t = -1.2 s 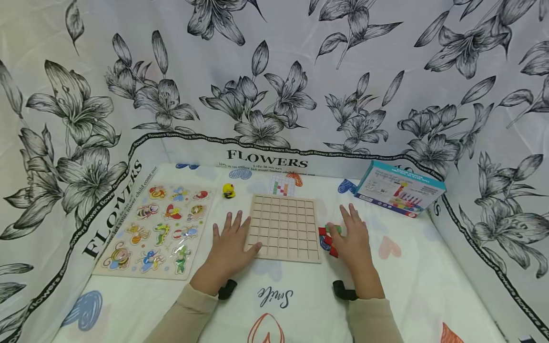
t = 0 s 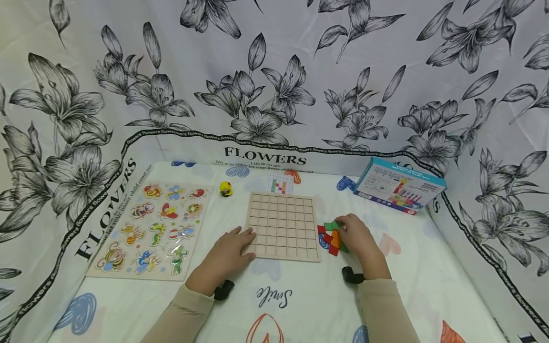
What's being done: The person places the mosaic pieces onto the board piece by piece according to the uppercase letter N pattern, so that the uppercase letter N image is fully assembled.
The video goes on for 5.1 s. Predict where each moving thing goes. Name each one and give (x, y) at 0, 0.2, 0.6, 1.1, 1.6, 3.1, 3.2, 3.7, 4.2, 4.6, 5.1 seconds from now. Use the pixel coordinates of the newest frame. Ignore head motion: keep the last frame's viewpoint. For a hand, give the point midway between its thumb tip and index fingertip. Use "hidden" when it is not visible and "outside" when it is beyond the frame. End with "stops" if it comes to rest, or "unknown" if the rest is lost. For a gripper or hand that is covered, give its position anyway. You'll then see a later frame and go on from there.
orange square tile: hidden (335, 228) (341, 225) (336, 221) (295, 212) (291, 216) stops
orange square tile: (335, 234) (335, 234) (335, 234) (335, 234) (335, 234) (335, 234) (335, 234) (336, 234) (330, 225) (295, 221) (290, 224)
right hand: (331, 227) (335, 226) (330, 224) (326, 222) (289, 210) (329, 228) (331, 233) (330, 237) (325, 225) (291, 218) (286, 222)

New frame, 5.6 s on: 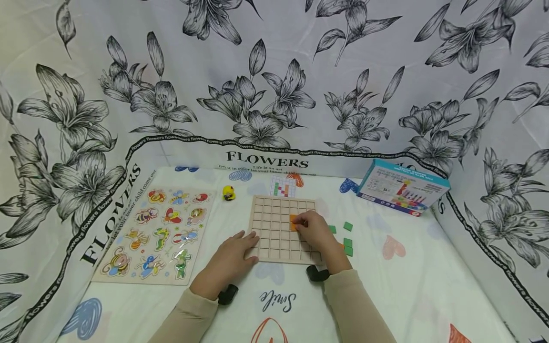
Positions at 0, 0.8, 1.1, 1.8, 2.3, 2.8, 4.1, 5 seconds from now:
orange square tile: (339, 247) (339, 247) (339, 247) (335, 238) (296, 231) (295, 235) stops
red square tile: (337, 255) (337, 255) (337, 255) (337, 255) hidden hidden (338, 254) (304, 239)
right hand: (289, 226) (336, 245) (333, 249) (328, 241) (291, 231) (290, 235) (327, 259) (299, 238)

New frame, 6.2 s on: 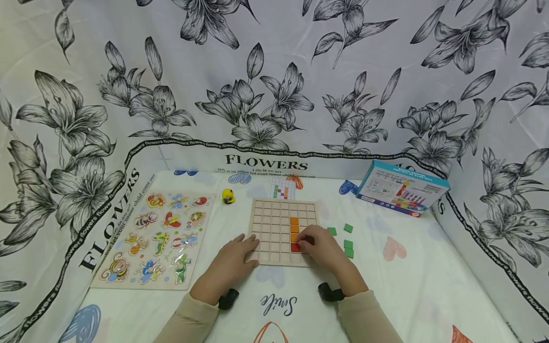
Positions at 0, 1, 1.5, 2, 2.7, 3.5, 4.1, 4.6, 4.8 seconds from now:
red square tile: hidden (331, 239) (292, 232) (285, 232) (285, 238) stops
right hand: (294, 243) (323, 244) (286, 231) (279, 231) (279, 238) (316, 233) stops

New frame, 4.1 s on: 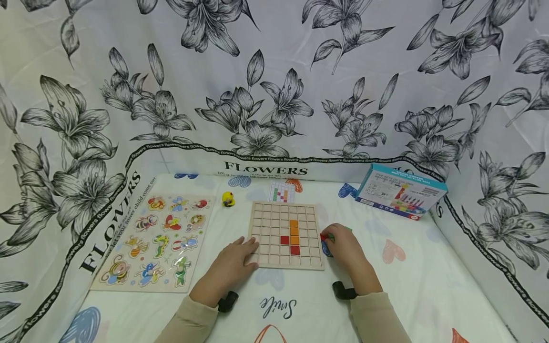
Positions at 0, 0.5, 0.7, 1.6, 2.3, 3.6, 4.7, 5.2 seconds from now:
red square tile: (323, 236) (324, 235) (325, 234) (275, 225) (275, 231) stops
green square tile: (347, 231) (347, 231) (347, 231) (347, 231) (347, 231) (348, 230) (265, 218) (265, 222)
right hand: (318, 240) (318, 239) (317, 238) (268, 224) (268, 231) (341, 231) (258, 217) (259, 219)

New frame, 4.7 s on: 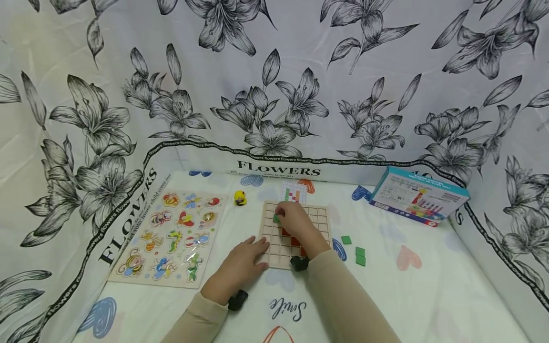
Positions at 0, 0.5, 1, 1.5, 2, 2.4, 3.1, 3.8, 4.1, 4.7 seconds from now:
green square tile: (347, 240) (347, 240) (347, 240) (347, 240) (347, 240) (347, 239) (310, 231) (277, 227) (276, 227) (276, 231)
right hand: (270, 217) (270, 219) (271, 223) (283, 213) (340, 237) (342, 240) (305, 231) (271, 226) stops

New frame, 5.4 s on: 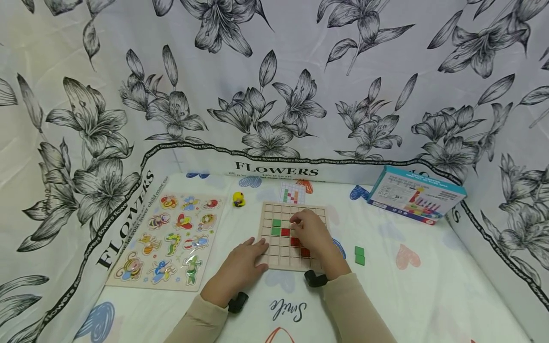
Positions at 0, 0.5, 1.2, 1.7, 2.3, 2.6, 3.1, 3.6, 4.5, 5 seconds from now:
green square tile: (359, 251) (359, 251) (362, 251) (349, 241) (277, 235) (274, 236) stops
right hand: (286, 225) (345, 243) (356, 254) (343, 242) (273, 234) (269, 235) (269, 240) (270, 240) (350, 259) (351, 261)

